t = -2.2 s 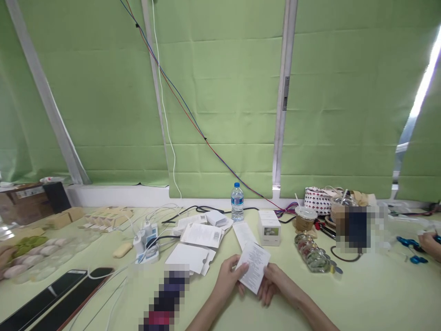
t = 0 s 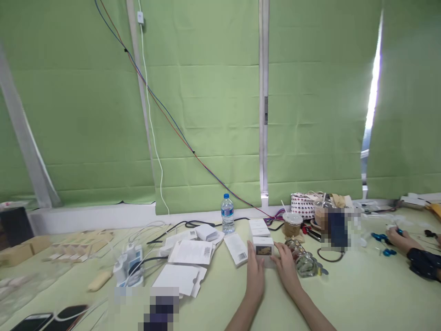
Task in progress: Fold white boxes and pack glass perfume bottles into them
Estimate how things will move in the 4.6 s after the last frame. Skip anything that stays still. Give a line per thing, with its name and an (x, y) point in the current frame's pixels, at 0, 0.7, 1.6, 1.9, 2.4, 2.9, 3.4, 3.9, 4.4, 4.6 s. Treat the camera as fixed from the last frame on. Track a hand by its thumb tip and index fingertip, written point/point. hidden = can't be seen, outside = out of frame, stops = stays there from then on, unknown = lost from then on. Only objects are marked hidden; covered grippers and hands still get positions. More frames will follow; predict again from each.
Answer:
white box with green picture: (236, 248) (236, 248) (240, 283) (241, 285) (244, 293) (243, 271) (243, 268) (256, 259) (244, 254) (244, 258)
plain white cardboard insert: (179, 279) (179, 279) (173, 284) (187, 282) (188, 301) (219, 313) (223, 314) (230, 320) stops
left hand: (262, 256)/(252, 240) (257, 252)/(252, 238) (188, 298)/(205, 274) (172, 302)/(187, 286) (169, 286)/(188, 278) (201, 281)/(209, 287) (215, 287)/(216, 293) (221, 259)/(225, 254) (238, 259)/(232, 242) (233, 260)/(228, 243)
right hand: (274, 254)/(272, 242) (271, 254)/(269, 241) (247, 313)/(241, 280) (249, 306)/(242, 282) (251, 319)/(242, 290) (262, 292)/(252, 281) (249, 283)/(241, 273) (276, 255)/(269, 254) (262, 267)/(257, 264) (264, 277)/(262, 254)

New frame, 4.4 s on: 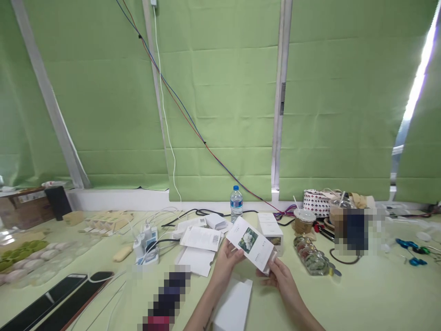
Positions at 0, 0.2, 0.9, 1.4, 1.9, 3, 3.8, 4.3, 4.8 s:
left hand: (244, 249)/(239, 232) (240, 250)/(235, 233) (234, 243)/(223, 230) (256, 266)/(247, 239) (258, 279)/(252, 244) (262, 276)/(255, 247) (256, 268)/(249, 242) (259, 276)/(253, 246) (258, 279)/(255, 248)
right hand: (268, 260)/(263, 255) (269, 269)/(269, 247) (271, 260)/(265, 249) (274, 258)/(268, 248) (274, 256)/(268, 247) (274, 257)/(268, 250) (270, 260)/(264, 246) (271, 258)/(266, 247) (270, 259)/(267, 250)

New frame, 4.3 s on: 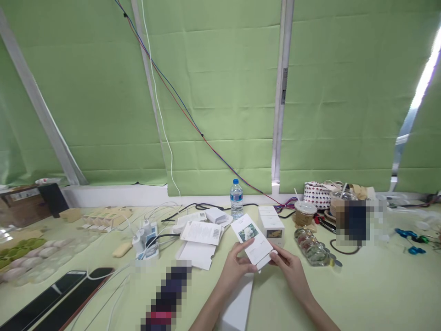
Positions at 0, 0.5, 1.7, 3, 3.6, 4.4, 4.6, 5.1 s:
white box with green picture: (253, 242) (254, 242) (255, 243) (260, 245) (273, 269) (275, 272) stops
left hand: (260, 270)/(254, 239) (259, 273)/(256, 241) (264, 275)/(258, 243) (259, 271)/(243, 231) (267, 281)/(257, 244) (267, 284)/(275, 265) (260, 279)/(269, 253) (261, 279)/(264, 247)
right hand: (272, 252)/(267, 241) (271, 253)/(268, 244) (273, 255)/(268, 242) (274, 251)/(268, 241) (274, 252)/(263, 257) (288, 270)/(277, 257) (285, 268)/(280, 258) (285, 271)/(281, 258)

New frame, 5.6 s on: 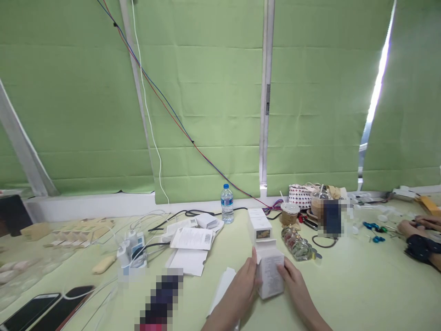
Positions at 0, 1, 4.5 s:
white box with green picture: (269, 271) (273, 280) (271, 269)
plain white cardboard insert: (223, 290) (223, 290) (268, 319)
left hand: (261, 279)/(257, 249) (265, 289)/(264, 256) (247, 323)/(267, 308)
right hand: (276, 262)/(271, 257) (281, 262)/(273, 255) outside/(269, 316)

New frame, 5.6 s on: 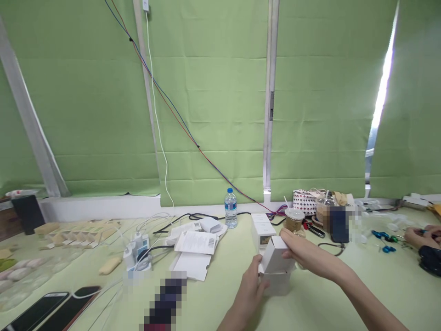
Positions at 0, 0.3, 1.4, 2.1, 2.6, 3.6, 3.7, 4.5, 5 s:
white box with green picture: (276, 279) (278, 280) (272, 277) (273, 279) (274, 279) (271, 276) (271, 277) (268, 274) (266, 263)
plain white cardboard insert: (277, 256) (279, 255) (272, 269) (273, 270) (274, 271) (269, 262) (270, 263) (267, 267) (266, 257)
left hand: (265, 285)/(267, 260) (266, 284)/(269, 256) (263, 286)/(272, 266) (269, 276)/(272, 275) (267, 279)/(274, 276) (265, 280)/(260, 259) (264, 280)/(261, 259) (263, 275)/(253, 252) (260, 277)/(245, 248)
right hand: (287, 250)/(288, 253) (287, 247)/(289, 251) (290, 287)/(276, 277) (285, 274)/(278, 268) (282, 273)/(281, 281) (283, 286)/(274, 275) (283, 287)/(273, 275) (280, 281)/(271, 267) (329, 263)/(326, 253)

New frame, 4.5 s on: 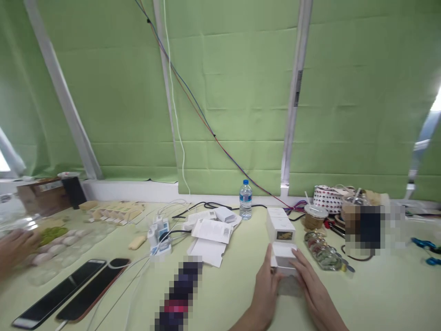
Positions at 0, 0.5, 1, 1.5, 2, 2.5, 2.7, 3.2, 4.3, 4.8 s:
white box with green picture: (285, 268) (283, 257) (279, 254) (285, 261) (282, 258) stops
plain white cardboard insert: (285, 261) (283, 250) hidden hidden hidden hidden hidden hidden hidden hidden
greenish glass perfume bottle: (330, 261) (330, 261) (330, 261) (332, 257) (327, 289) (331, 290) (327, 288) (326, 287) (332, 292) (333, 293)
small silver bottle cap: (351, 269) (351, 269) (351, 269) (351, 269) (351, 269) (352, 265) (360, 278) (362, 290) (386, 295) (386, 295)
left hand: (280, 269)/(270, 244) (276, 269)/(261, 239) (279, 265)/(276, 251) (282, 271)/(278, 259) (277, 285)/(261, 256) (322, 302)/(320, 268) (319, 296)/(317, 269) (318, 295)/(319, 275) (327, 300)/(336, 286) (330, 302)/(339, 286)
right hand: (299, 277)/(289, 261) (357, 266)/(353, 255) (343, 258)/(336, 249) (337, 258)/(335, 253) (336, 290)/(334, 280) (349, 265)/(351, 265) (361, 277)/(359, 277) (367, 293)/(357, 286) (349, 288)/(343, 284) (348, 288)/(341, 285)

